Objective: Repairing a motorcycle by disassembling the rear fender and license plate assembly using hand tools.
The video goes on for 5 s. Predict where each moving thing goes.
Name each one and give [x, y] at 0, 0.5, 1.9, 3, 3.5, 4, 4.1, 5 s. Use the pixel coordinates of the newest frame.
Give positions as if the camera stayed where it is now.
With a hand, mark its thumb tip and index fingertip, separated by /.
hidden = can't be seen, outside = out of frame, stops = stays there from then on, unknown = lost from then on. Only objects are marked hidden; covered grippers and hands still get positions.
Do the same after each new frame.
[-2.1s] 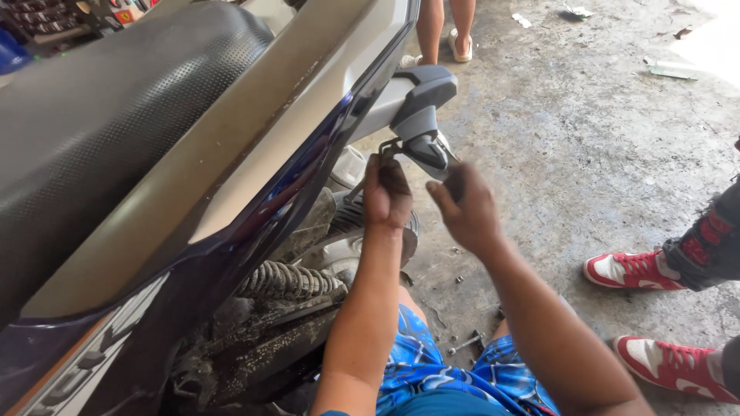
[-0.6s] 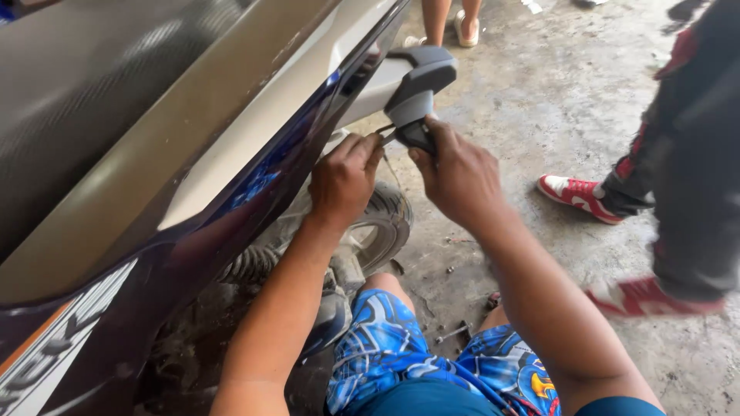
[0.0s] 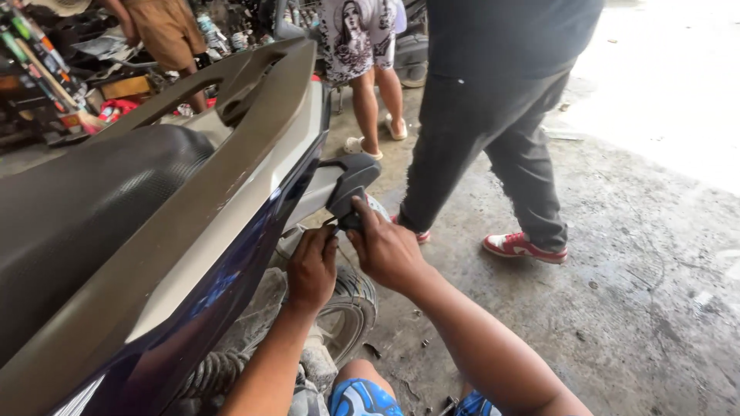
left hand: [333, 237]/[333, 226] [338, 235]/[336, 225] [326, 231]/[327, 220] [332, 232]/[329, 224] [326, 232]/[323, 241] [336, 239]/[326, 243] [338, 237]/[327, 234] [326, 236]/[328, 218]
right hand: [348, 235]/[352, 197] [345, 240]/[354, 203] [342, 238]/[350, 204] [343, 239]/[353, 210] [344, 238]/[354, 212] [340, 235]/[353, 212] [338, 234]/[353, 210] [346, 236]/[356, 202]

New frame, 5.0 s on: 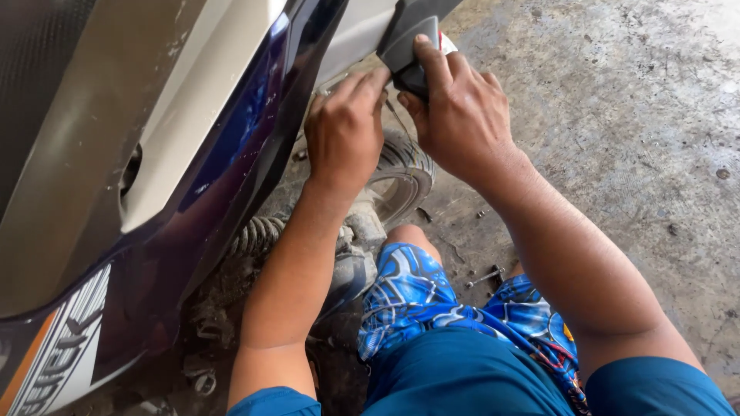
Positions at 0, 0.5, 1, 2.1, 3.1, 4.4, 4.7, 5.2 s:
left hand: [376, 93]/[380, 67] [385, 89]/[387, 73] [393, 89]/[385, 76] [390, 96]/[389, 94] [384, 93]/[388, 79] [403, 89]/[402, 75] stops
right hand: [403, 96]/[422, 40] [404, 95]/[423, 42] [404, 98]/[423, 41] [395, 111]/[419, 45] [399, 101]/[417, 45] [412, 92]/[435, 37] stops

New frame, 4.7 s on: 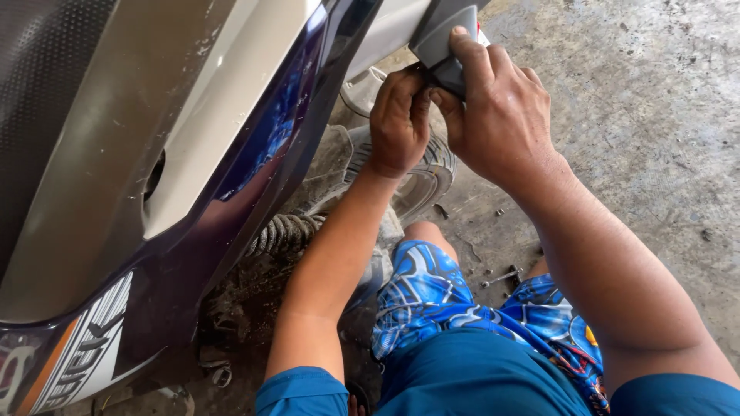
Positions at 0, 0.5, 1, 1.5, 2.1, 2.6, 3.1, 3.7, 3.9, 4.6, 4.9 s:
left hand: [426, 92]/[426, 71] [429, 88]/[428, 67] [427, 87]/[427, 66] [413, 81]/[419, 60] [417, 84]/[415, 67] [420, 91]/[419, 78] [419, 87]/[418, 73] [405, 84]/[410, 74] [410, 84]/[412, 73] [411, 97]/[415, 75] [420, 97]/[418, 76]
right hand: [436, 91]/[460, 34] [437, 90]/[462, 32] [437, 90]/[462, 35] [439, 96]/[461, 35] [432, 96]/[456, 37] [430, 94]/[455, 39] [433, 94]/[455, 38] [429, 98]/[450, 50] [431, 98]/[449, 55] [431, 94]/[451, 40] [431, 95]/[453, 40]

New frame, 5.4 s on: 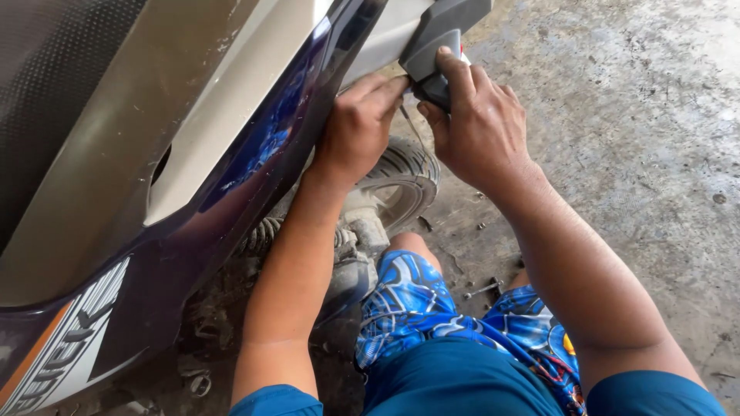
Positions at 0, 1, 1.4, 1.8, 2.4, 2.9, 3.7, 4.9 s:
black turn signal with wire: [434, 90] [439, 89] [439, 89] [438, 91] [439, 91] [431, 95] [432, 87] [447, 84]
left hand: [402, 94]/[406, 74] [418, 95]/[415, 82] [411, 90]/[416, 76] [421, 96]/[418, 85] [411, 103]/[412, 86] [403, 90]/[405, 76] [405, 102]/[407, 73] [433, 72]/[416, 84]
right hand: [423, 104]/[446, 53] [427, 105]/[450, 50] [428, 108]/[451, 52] [428, 106]/[451, 52] [430, 107]/[449, 56] [423, 109]/[439, 61] [425, 102]/[446, 49] [364, 132]/[371, 105]

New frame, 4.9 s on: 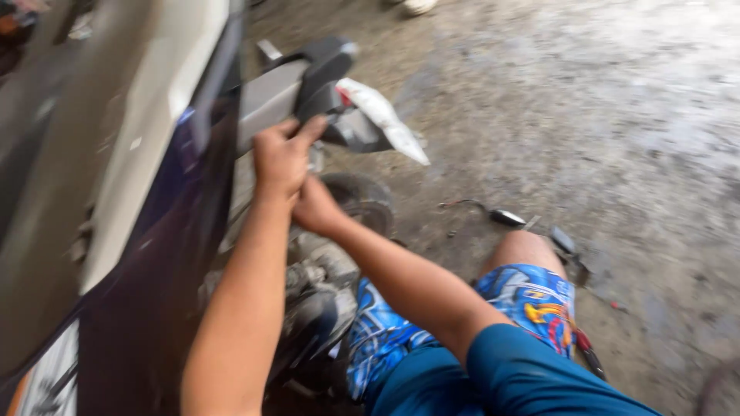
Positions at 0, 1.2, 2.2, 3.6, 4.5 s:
black turn signal with wire: [335, 129] [324, 136] [317, 137] [328, 127] [304, 133]
left hand: [318, 124]/[312, 135] [348, 149]/[289, 132] [323, 158]/[307, 131] [321, 141]/[312, 121] [286, 147]/[288, 130]
right hand: [283, 184]/[285, 160] [323, 183]/[329, 172] [321, 152]/[333, 121] [333, 141]/[333, 113] [307, 147]/[313, 123]

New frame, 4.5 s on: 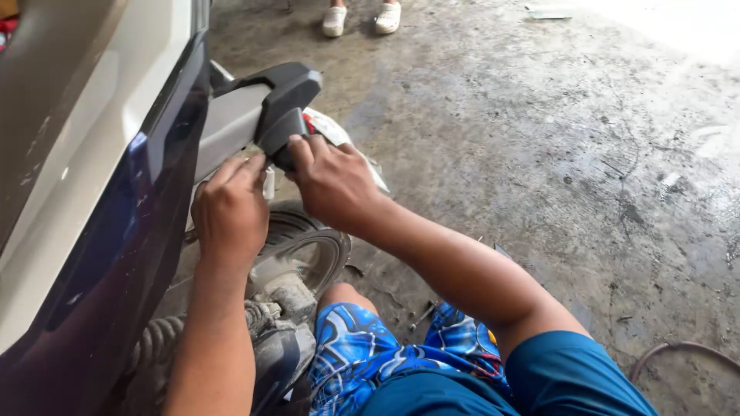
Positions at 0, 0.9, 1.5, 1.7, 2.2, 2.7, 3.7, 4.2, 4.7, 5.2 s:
black turn signal with wire: [284, 157] [290, 155] [295, 157] [297, 159] [302, 156] [297, 157] [288, 158] stops
left hand: [263, 171]/[265, 154] [276, 171]/[273, 152] [279, 170]/[273, 156] [282, 170]/[275, 156] [288, 170]/[278, 155] [280, 174]/[275, 156] [278, 168]/[280, 157] [295, 176]/[292, 173] [277, 166]/[271, 161] [278, 159]/[271, 160]
right hand: [289, 172]/[297, 146] [290, 171]/[298, 141] [301, 174]/[306, 137] [302, 174]/[308, 139] [302, 171]/[312, 140] [296, 176]/[305, 143] [281, 170]/[292, 142] [283, 177]/[293, 145] [299, 174]/[305, 151] [300, 172]/[302, 143]

